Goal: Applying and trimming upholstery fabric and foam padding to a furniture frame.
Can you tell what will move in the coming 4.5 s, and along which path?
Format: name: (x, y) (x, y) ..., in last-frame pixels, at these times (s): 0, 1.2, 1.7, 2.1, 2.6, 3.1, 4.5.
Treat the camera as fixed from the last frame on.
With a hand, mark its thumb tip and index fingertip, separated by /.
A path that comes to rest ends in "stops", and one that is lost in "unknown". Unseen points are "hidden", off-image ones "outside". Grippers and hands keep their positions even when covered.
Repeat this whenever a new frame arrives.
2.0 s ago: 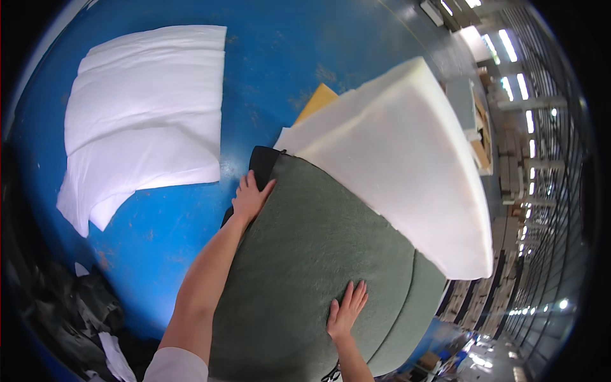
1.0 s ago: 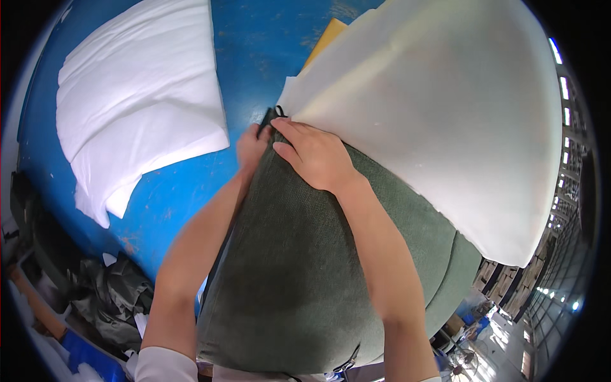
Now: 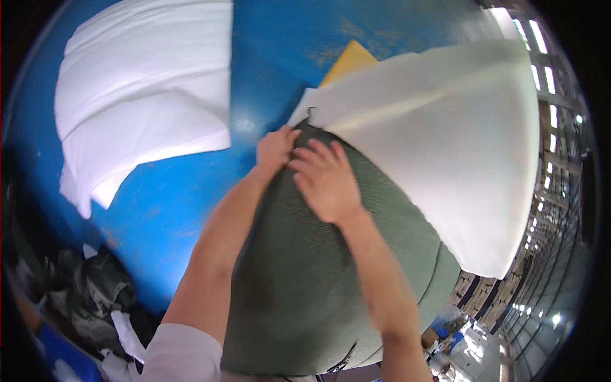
green upholstered sofa frame: (344, 244) (334, 261) (331, 257) (340, 253) (348, 246) (342, 244) (369, 235)
left hand: (297, 134)/(286, 139) (224, 268)/(223, 266) (208, 273)/(210, 274) (205, 277)/(211, 283) (218, 271)/(218, 276) (209, 274)/(206, 281) (344, 348)/(356, 335)
right hand: (303, 181)/(299, 164) (255, 272)/(250, 261) (248, 274)/(243, 260) (249, 274)/(246, 260) (227, 337)/(210, 316) outside/(230, 378) outside

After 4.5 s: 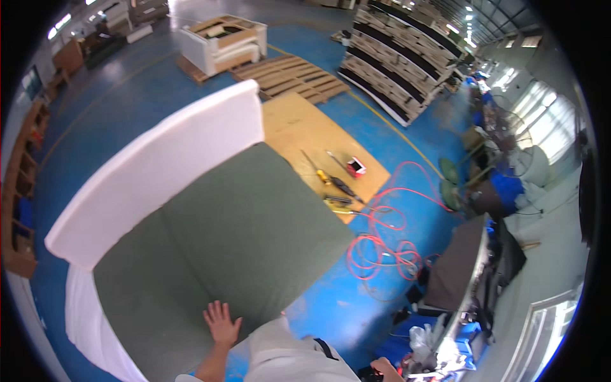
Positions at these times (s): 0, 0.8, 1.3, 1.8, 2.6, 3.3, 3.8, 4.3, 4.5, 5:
green upholstered sofa frame: (200, 239) (200, 239) (216, 265) (209, 288) (225, 289) (208, 250) (223, 256) (163, 206) (188, 211) (169, 208)
left hand: (241, 320)/(224, 304) (283, 324)/(252, 320) (325, 298)/(299, 304) (284, 354)/(282, 353) (220, 364)/(224, 351) (189, 373)/(193, 348) outside (112, 335)/(108, 320) (132, 353)/(124, 338) (314, 253)/(288, 254)
right hand: (371, 365)/(373, 369) (351, 193)/(353, 193) (339, 241)/(335, 245) (335, 270)/(328, 275) (347, 297)/(336, 299) (362, 260)/(346, 255) (413, 204)/(397, 200) (361, 114)/(349, 117) (389, 153)/(379, 153) (387, 145)/(377, 141)

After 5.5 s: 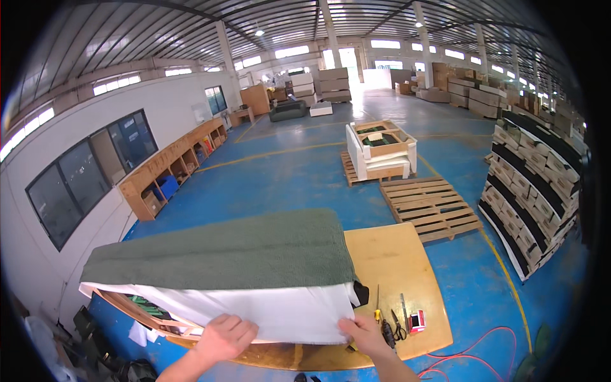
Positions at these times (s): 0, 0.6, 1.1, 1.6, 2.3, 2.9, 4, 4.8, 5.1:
green upholstered sofa frame: (229, 272) (221, 261) (213, 265) (221, 261) (232, 262) (255, 264) (216, 300) (246, 277) (240, 279)
large black scissors: (398, 327) (398, 327) (398, 327) (398, 327) (398, 327) (398, 327) (399, 330) (376, 300) (367, 303)
left hand: (246, 339)/(251, 329) (277, 290)/(282, 269) (261, 281)/(260, 273) (265, 290)/(263, 286) (277, 293)/(262, 290) (271, 289)/(255, 276) (190, 280)/(186, 274) (302, 324)/(308, 312) (306, 338)/(305, 328)
right hand: (338, 320)/(334, 326) (342, 319)/(340, 320) (291, 278)/(284, 263) (303, 285)/(296, 274) (329, 281)/(323, 275) (323, 298)/(328, 296) (393, 341)/(398, 338) (345, 320)/(366, 298) (339, 320)/(359, 301)

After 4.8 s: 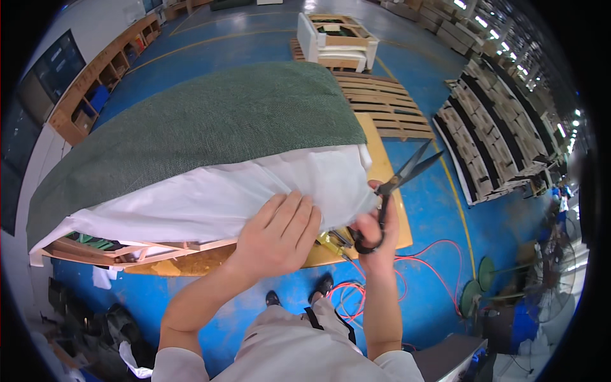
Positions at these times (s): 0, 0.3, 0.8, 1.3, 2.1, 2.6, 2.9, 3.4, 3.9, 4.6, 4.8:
green upholstered sofa frame: (205, 167) (197, 172) (190, 168) (179, 169) (170, 170) (162, 179) (153, 180) (155, 187) (154, 193) (136, 191) (133, 192)
large black scissors: (390, 189) (373, 190) (356, 190) (328, 273) (322, 234) (369, 209) (343, 150) (392, 113) (383, 179) (265, 278) (242, 263)
left hand: (301, 225)/(309, 207) (306, 243)/(305, 230) (299, 202)/(303, 185) (282, 206)/(305, 181) (286, 207)/(306, 181) (288, 211)/(306, 176) (283, 193)/(296, 185) (153, 126)/(153, 137) (283, 238)/(291, 234) (193, 228)/(191, 219) (193, 229)/(192, 221)
right hand: (356, 215)/(369, 186) (346, 215)/(362, 189) (334, 225)/(350, 191) (332, 304)/(326, 266) (312, 262)/(319, 224) (345, 242)/(368, 201) (327, 177)/(346, 139) (387, 129)/(387, 105) (381, 198)/(379, 172) (260, 306)/(261, 275) (235, 295)/(238, 261)

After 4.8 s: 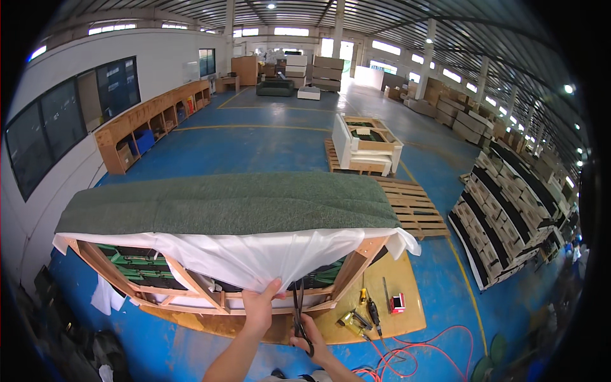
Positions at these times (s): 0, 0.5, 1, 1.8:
green upholstered sofa frame: (234, 239) (244, 236) (230, 233) (223, 233)
large black scissors: (298, 317) (292, 324) (286, 329) (295, 324)
left hand: (278, 279)/(274, 274) (272, 282)/(263, 274) (275, 288)/(271, 281) (279, 288)/(278, 288)
right hand: (290, 341)/(295, 315) (283, 344)/(289, 313) (270, 350)/(285, 324) (279, 340)/(295, 315)

